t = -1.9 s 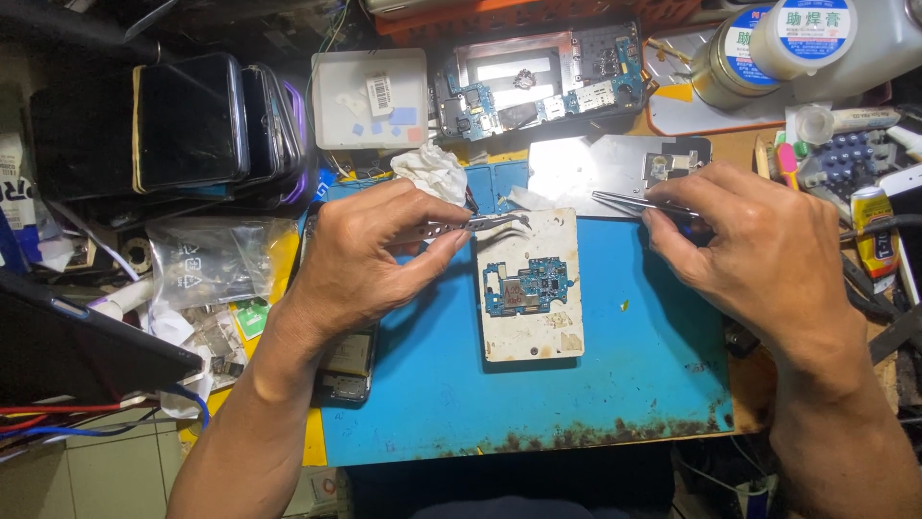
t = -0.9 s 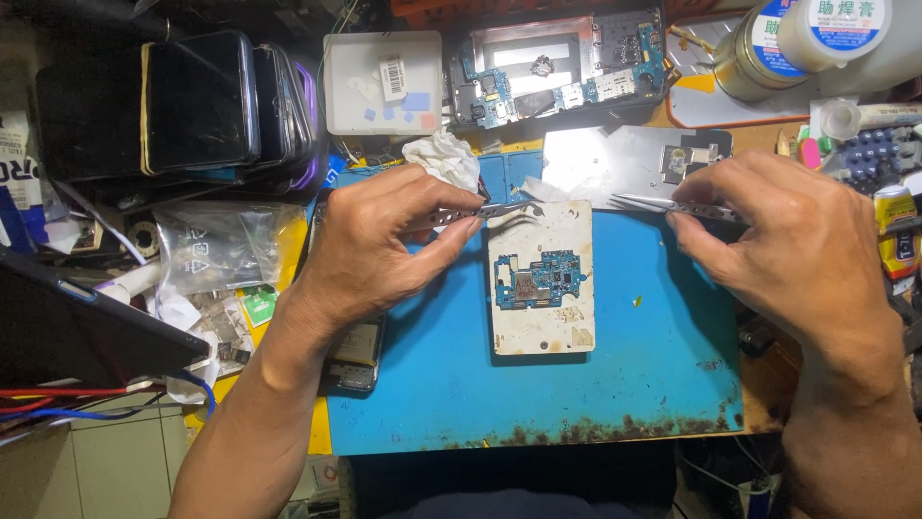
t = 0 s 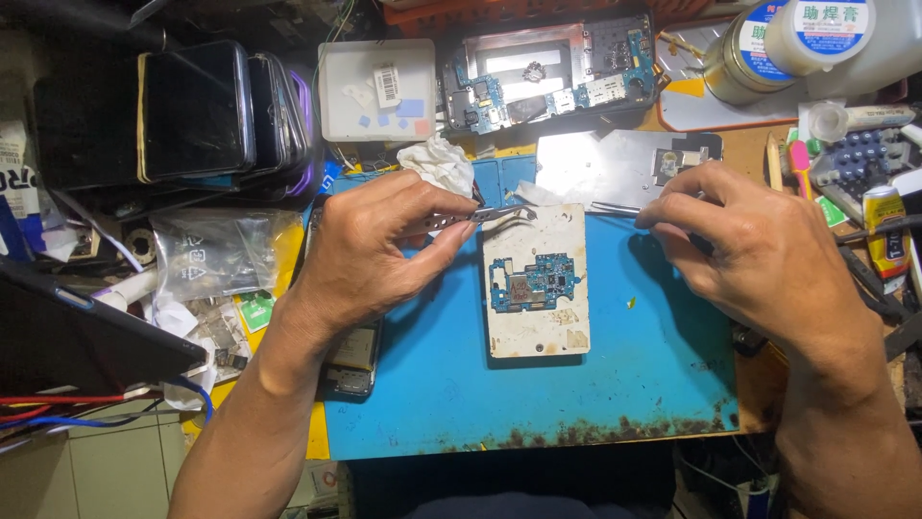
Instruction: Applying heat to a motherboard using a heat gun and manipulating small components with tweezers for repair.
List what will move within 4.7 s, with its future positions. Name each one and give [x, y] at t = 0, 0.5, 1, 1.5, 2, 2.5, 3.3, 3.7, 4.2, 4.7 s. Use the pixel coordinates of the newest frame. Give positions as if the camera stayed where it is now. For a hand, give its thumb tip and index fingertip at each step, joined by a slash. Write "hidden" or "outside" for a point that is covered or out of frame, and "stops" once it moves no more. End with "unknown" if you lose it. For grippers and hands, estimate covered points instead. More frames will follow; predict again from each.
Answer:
curved-tip metal tweezers: [470, 216] [470, 215] [471, 218] [469, 216] [470, 247] [471, 251] [476, 263] stops
straight metal tweezers: [657, 215] [653, 221] [661, 220] [660, 221] [653, 230] [658, 218] [651, 223] [643, 237] stops
left hand: [470, 224]/[469, 214] [470, 223]/[469, 214] [472, 226]/[471, 213] [470, 224]/[469, 212] [478, 257]/[482, 242] [472, 256]/[477, 247] [483, 270]/[485, 264] stops
right hand: [658, 237]/[653, 221] [663, 236]/[659, 218] [669, 229]/[674, 220] [666, 233]/[674, 224] [654, 235]/[658, 222] [654, 230]/[657, 211] [644, 230]/[655, 222] [628, 246]/[637, 226] stops

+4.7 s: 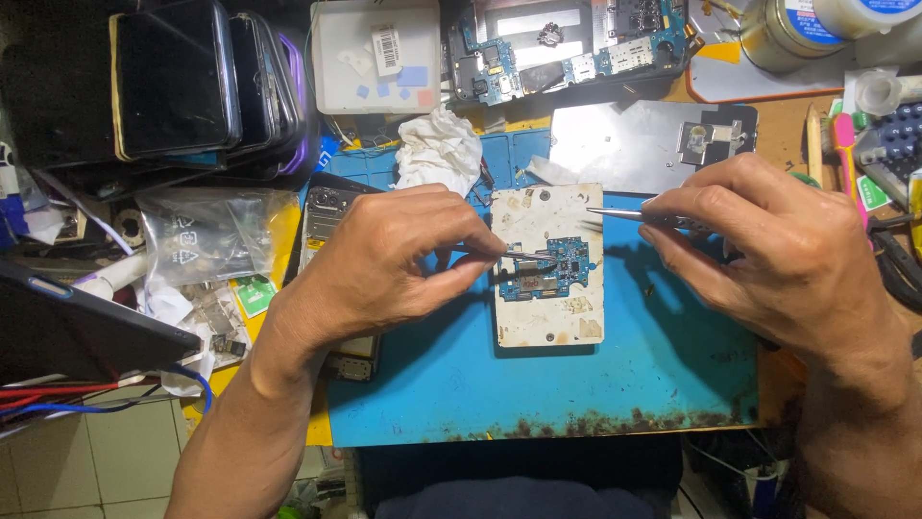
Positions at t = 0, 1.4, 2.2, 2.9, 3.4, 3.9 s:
curved-tip metal tweezers: [487, 251] [488, 251] [487, 249] [495, 234] [504, 243] [519, 214]
straight metal tweezers: [660, 219] [661, 218] [661, 218] [666, 215] [673, 238] [705, 257]
left hand: [490, 261]/[493, 256] [489, 259]/[491, 256] [490, 257]/[490, 254] [498, 243]/[498, 233] [507, 253]/[515, 239] [501, 239]/[514, 214]
right hand: [642, 228]/[657, 208] [646, 222]/[660, 207] [647, 226]/[658, 207] [652, 221]/[669, 210] [652, 240]/[680, 235] [655, 260]/[670, 228]

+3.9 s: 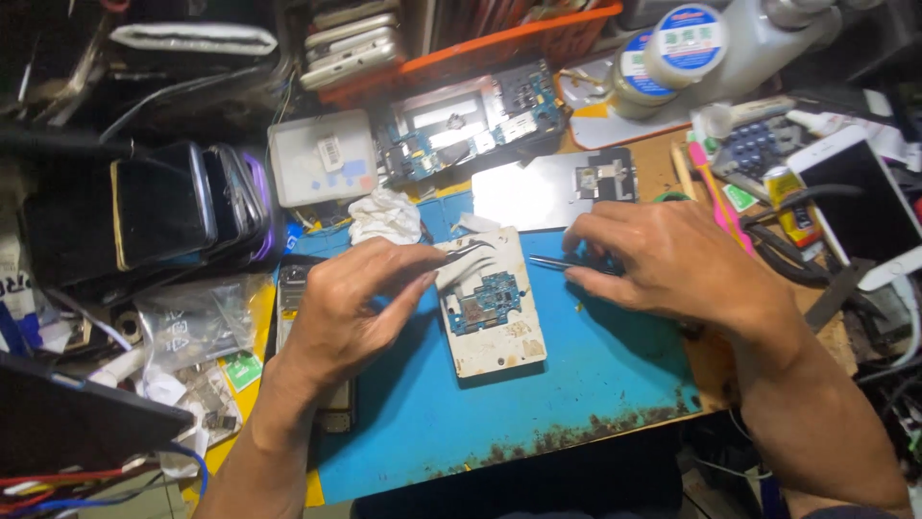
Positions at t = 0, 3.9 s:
straight metal tweezers: [583, 267] [636, 305]
right hand: [572, 278]/[579, 250] [866, 196]/[858, 256]

